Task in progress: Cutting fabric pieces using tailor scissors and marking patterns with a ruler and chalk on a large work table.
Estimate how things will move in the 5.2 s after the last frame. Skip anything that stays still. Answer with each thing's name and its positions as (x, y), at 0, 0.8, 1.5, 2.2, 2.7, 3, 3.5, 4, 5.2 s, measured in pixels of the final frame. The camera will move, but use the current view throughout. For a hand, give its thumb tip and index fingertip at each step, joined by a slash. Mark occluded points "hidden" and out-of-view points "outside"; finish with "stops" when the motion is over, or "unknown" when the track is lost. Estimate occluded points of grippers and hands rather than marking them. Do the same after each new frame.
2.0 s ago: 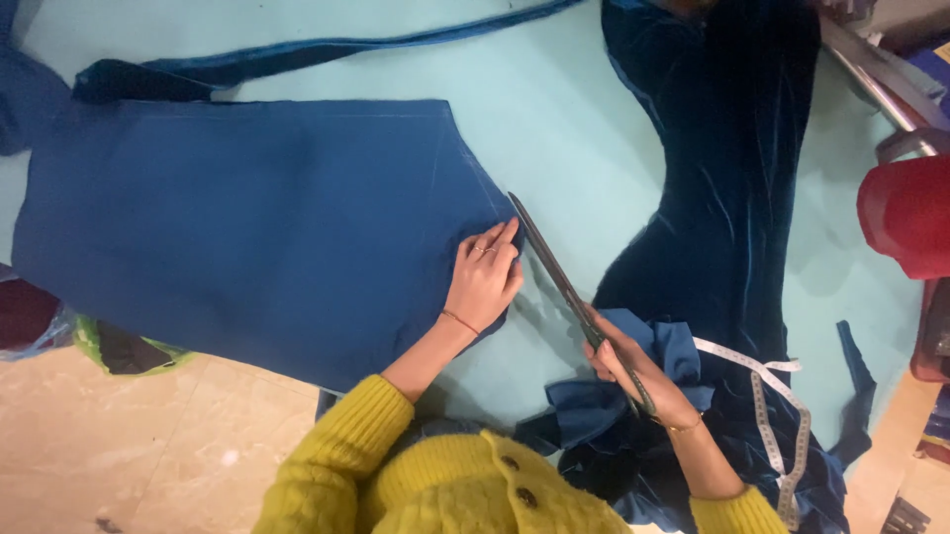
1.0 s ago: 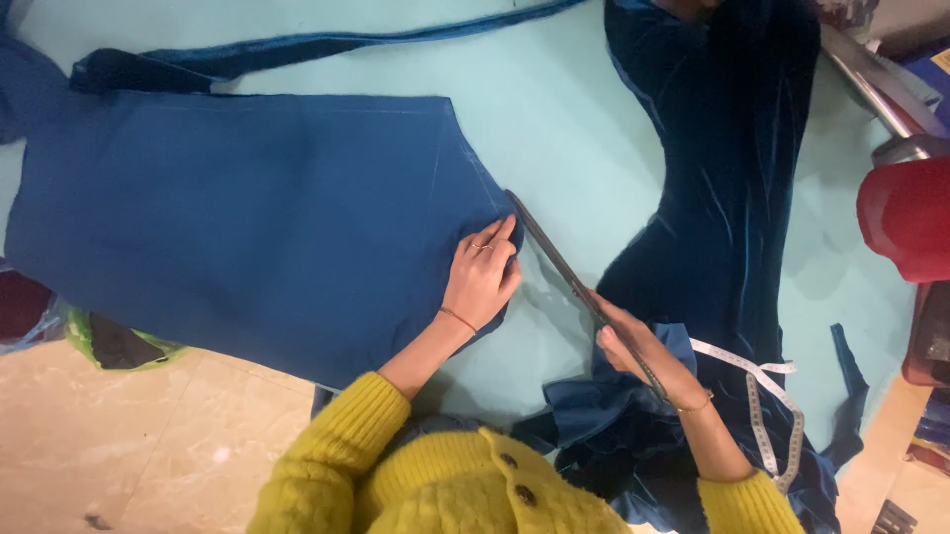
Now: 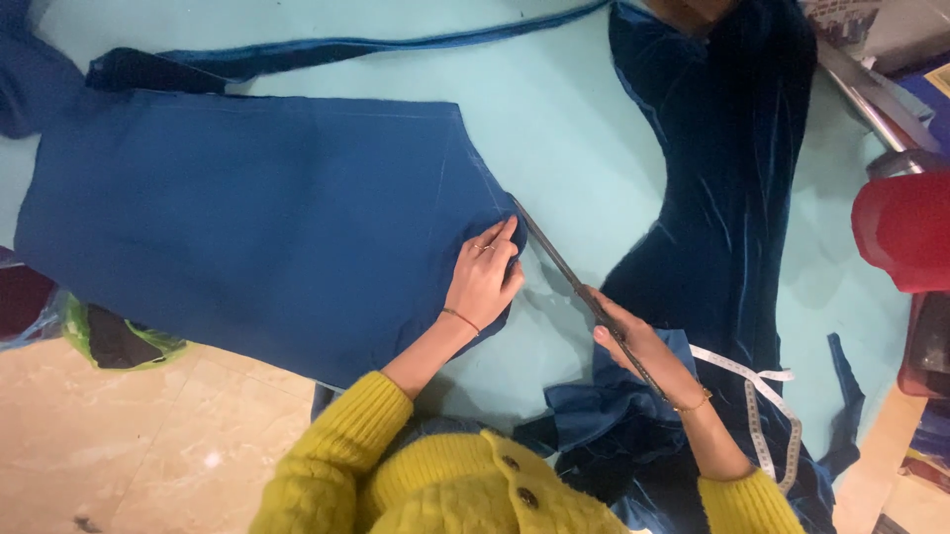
large tailor scissors: (583, 292) (563, 280) (552, 260) (547, 257) (549, 262) (592, 269) (629, 312) (633, 312) (638, 330)
blue fabric sleeve piece: (273, 227) (273, 227) (273, 227) (273, 227) (273, 227) (273, 227) (273, 227) (273, 227) (305, 231)
left hand: (515, 260)/(512, 257) (496, 267)/(494, 265) (486, 199)/(472, 161) (490, 199)/(474, 156) (492, 200)/(475, 156) (500, 246)/(484, 194) (500, 376)/(512, 326) (439, 348)/(452, 325) (230, 196)/(222, 144)
right hand: (590, 325)/(584, 289) (581, 300)/(553, 286) (554, 276)/(545, 255) (533, 281)/(539, 249) (542, 278)/(535, 254) (575, 297)/(594, 267) (607, 366)/(649, 337) (581, 356)/(610, 332) (464, 303)/(500, 291)

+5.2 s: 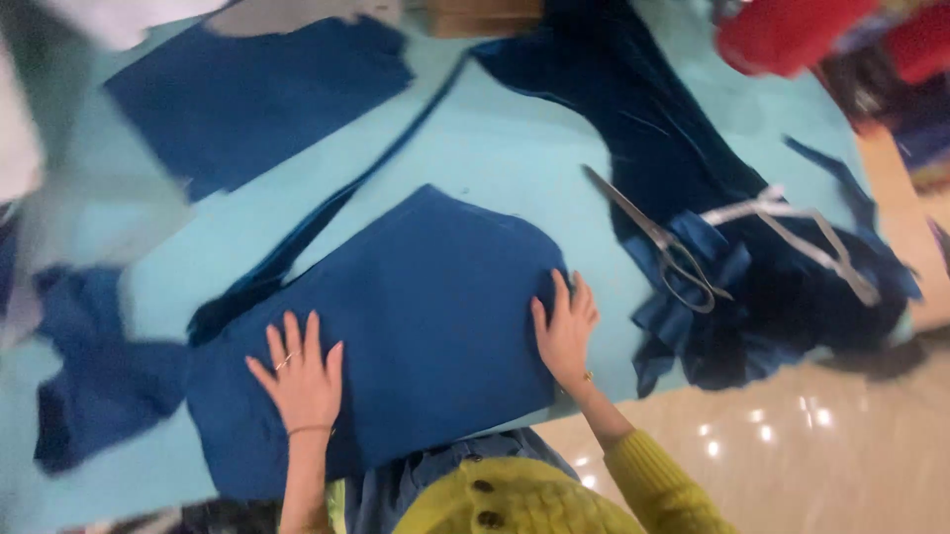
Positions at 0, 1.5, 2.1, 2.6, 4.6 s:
blue fabric sleeve piece: (393, 338) (403, 314) stops
blue chalk-marked bodice piece: (260, 101) (260, 101) (247, 84) (166, 151) (419, 297)
left hand: (339, 346)/(311, 317) (195, 362)/(165, 346) (191, 330)/(163, 310) (194, 331)/(184, 316) (434, 328)/(403, 308)
right hand: (537, 299)/(553, 274) (335, 247)/(327, 221) (271, 145)/(221, 125) (245, 216)/(177, 166) (766, 304)/(813, 293)

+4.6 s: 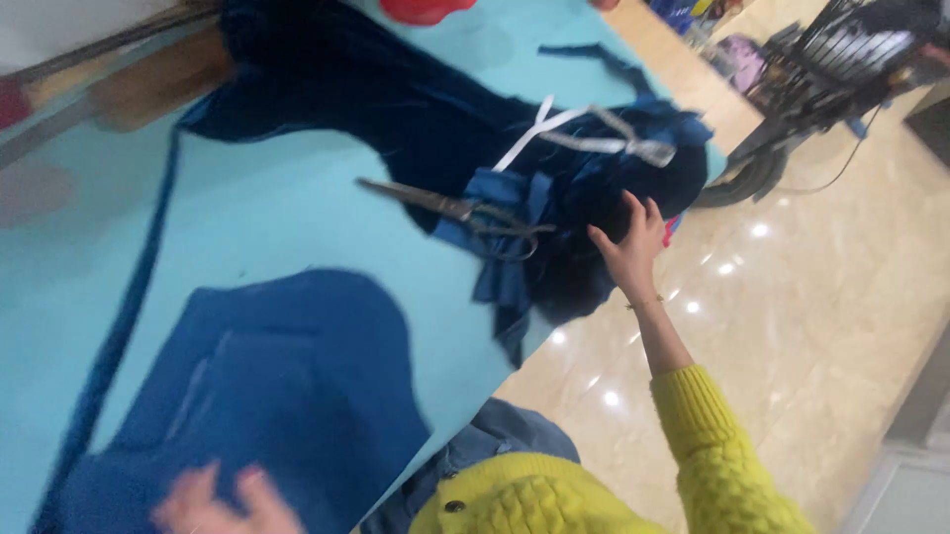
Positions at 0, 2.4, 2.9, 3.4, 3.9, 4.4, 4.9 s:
large dark blue velvet remnant: (453, 141) (567, 141) (492, 68) (494, 89) (440, 103) stops
white tailor's chalk: hidden hidden hidden hidden (548, 163) (540, 169) (270, 305)
left hand: (246, 470)/(209, 464) (519, 195)/(513, 198) (417, 9)/(464, 18) (506, 56)/(487, 50) (466, 296)/(454, 275) (304, 437)/(287, 422) (287, 407)/(256, 385)

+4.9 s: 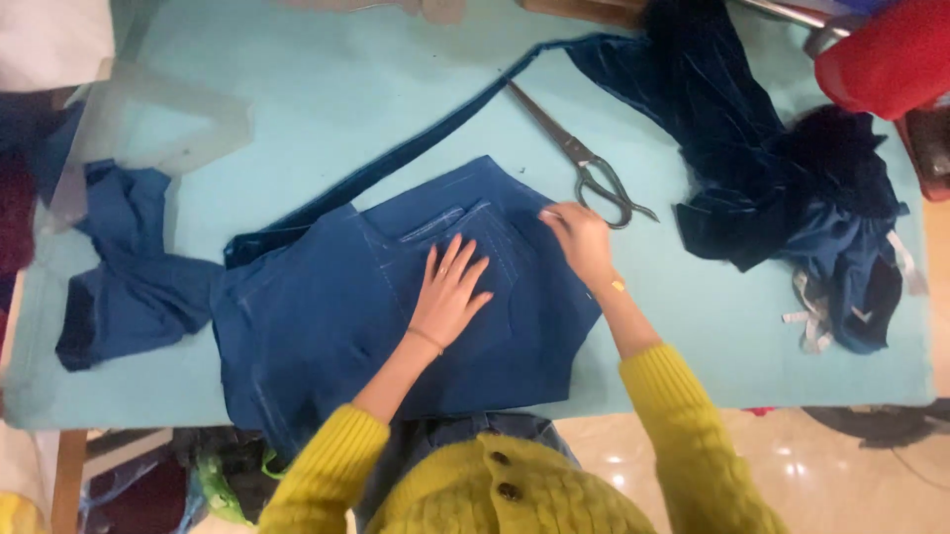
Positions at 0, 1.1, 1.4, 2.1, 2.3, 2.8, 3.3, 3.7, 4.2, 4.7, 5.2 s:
blue fabric sleeve piece: (430, 311) (450, 306) (451, 312) (444, 314) (444, 314) (443, 303) (447, 312) (447, 312) (451, 317) (443, 316) (444, 316)
white tailor's chalk: (549, 214) (563, 221) (575, 227) (527, 220) (512, 221) (632, 281) (644, 303) (669, 295) (630, 259) (613, 252) (596, 257)
left hand: (491, 293)/(487, 260) (496, 200)/(487, 178) (492, 214)/(483, 206) (490, 248)/(497, 238) (487, 252)/(497, 241) (499, 190)/(499, 155) (599, 304)/(601, 264) (619, 300)/(613, 279) (598, 270)/(598, 271) stops
right hand: (541, 216)/(543, 214) (559, 224)/(565, 229) (570, 225)/(571, 232) (532, 220)/(537, 231) (518, 224)/(522, 235) (630, 277)/(631, 282) (660, 301)/(650, 295) (695, 296)/(674, 287) (639, 265)/(637, 257) (622, 253)/(616, 251) (603, 255)/(606, 258)

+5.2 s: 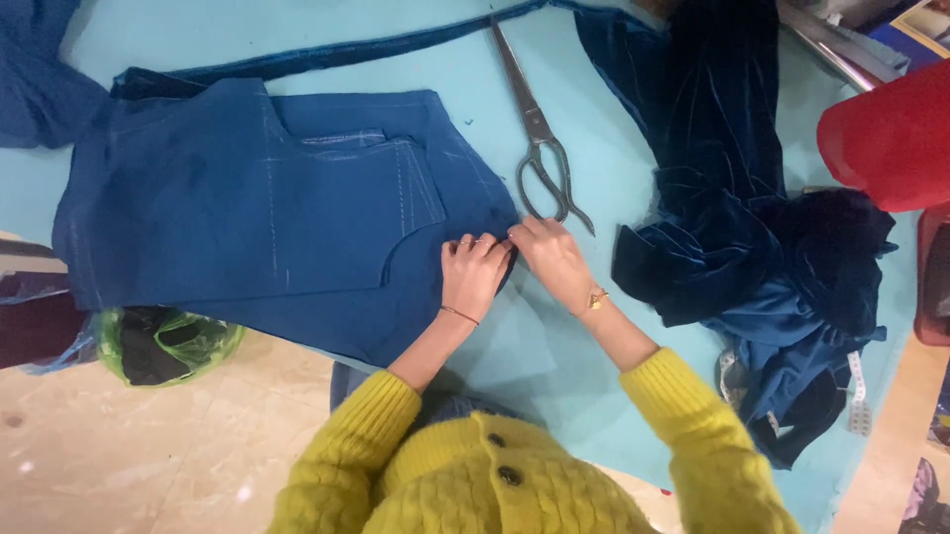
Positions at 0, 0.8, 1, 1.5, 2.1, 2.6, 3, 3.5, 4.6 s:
blue fabric sleeve piece: (315, 227) (315, 232) (313, 230) (310, 232) (310, 232) (310, 232) (301, 231) (329, 218) (223, 169)
blue chalk-marked bodice piece: (245, 203) (245, 203) (245, 203) (245, 203) (268, 212) (268, 200) (306, 208) (331, 199) (251, 153)
white tailor's chalk: (512, 237) (551, 248) (561, 251) (567, 260) stops
left hand: (507, 251)/(502, 253) (511, 252)/(503, 254) (507, 263)/(508, 252) (432, 276)/(427, 251) (237, 287)/(227, 250) (160, 254)/(178, 219) (208, 286)/(203, 240) (157, 206)/(155, 218) (137, 149)/(164, 136)
right hand: (513, 233)/(516, 239) (535, 236)/(537, 243) (557, 250)/(556, 247) (568, 260)/(578, 250) (395, 248)/(422, 225) (338, 240)/(390, 222) (436, 253)/(487, 228) (379, 242)/(440, 222) (118, 238)/(127, 201)

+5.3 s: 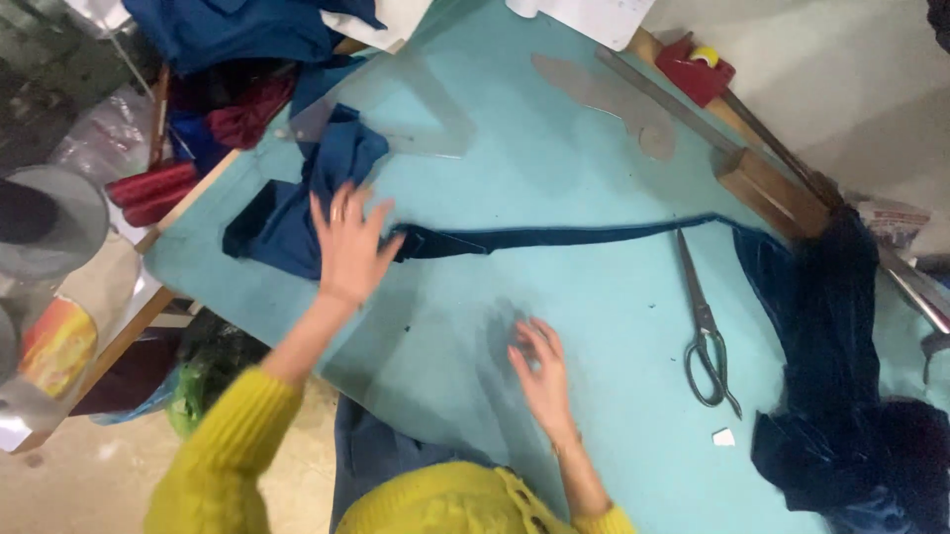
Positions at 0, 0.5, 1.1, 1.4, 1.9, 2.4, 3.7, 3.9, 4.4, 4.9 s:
white tailor's chalk: (723, 438) (723, 438) (723, 438) (723, 438) (723, 438) (723, 438) (723, 438) (723, 438) (724, 445) (603, 414)
small blue velvet scrap: (304, 208) (326, 212) (475, 249) (475, 257) (464, 265) (461, 307) (470, 316) stops
left hand: (394, 233)/(390, 200) (380, 262)/(381, 252) (508, 329)/(516, 309) (425, 317)/(396, 299) (401, 338)/(380, 324) (395, 417)/(381, 393) (610, 480)/(632, 435) (639, 497)/(658, 451) (604, 478)/(614, 462) (457, 349)/(462, 332)
right hand: (511, 350)/(518, 326) (561, 257)/(552, 241) (643, 374)/(655, 360) (542, 330)/(562, 325) (522, 336)/(534, 334) (544, 370)/(555, 366) (763, 491)/(788, 486) (730, 461)/(752, 454) (713, 441)/(731, 445) (608, 414)/(606, 417)

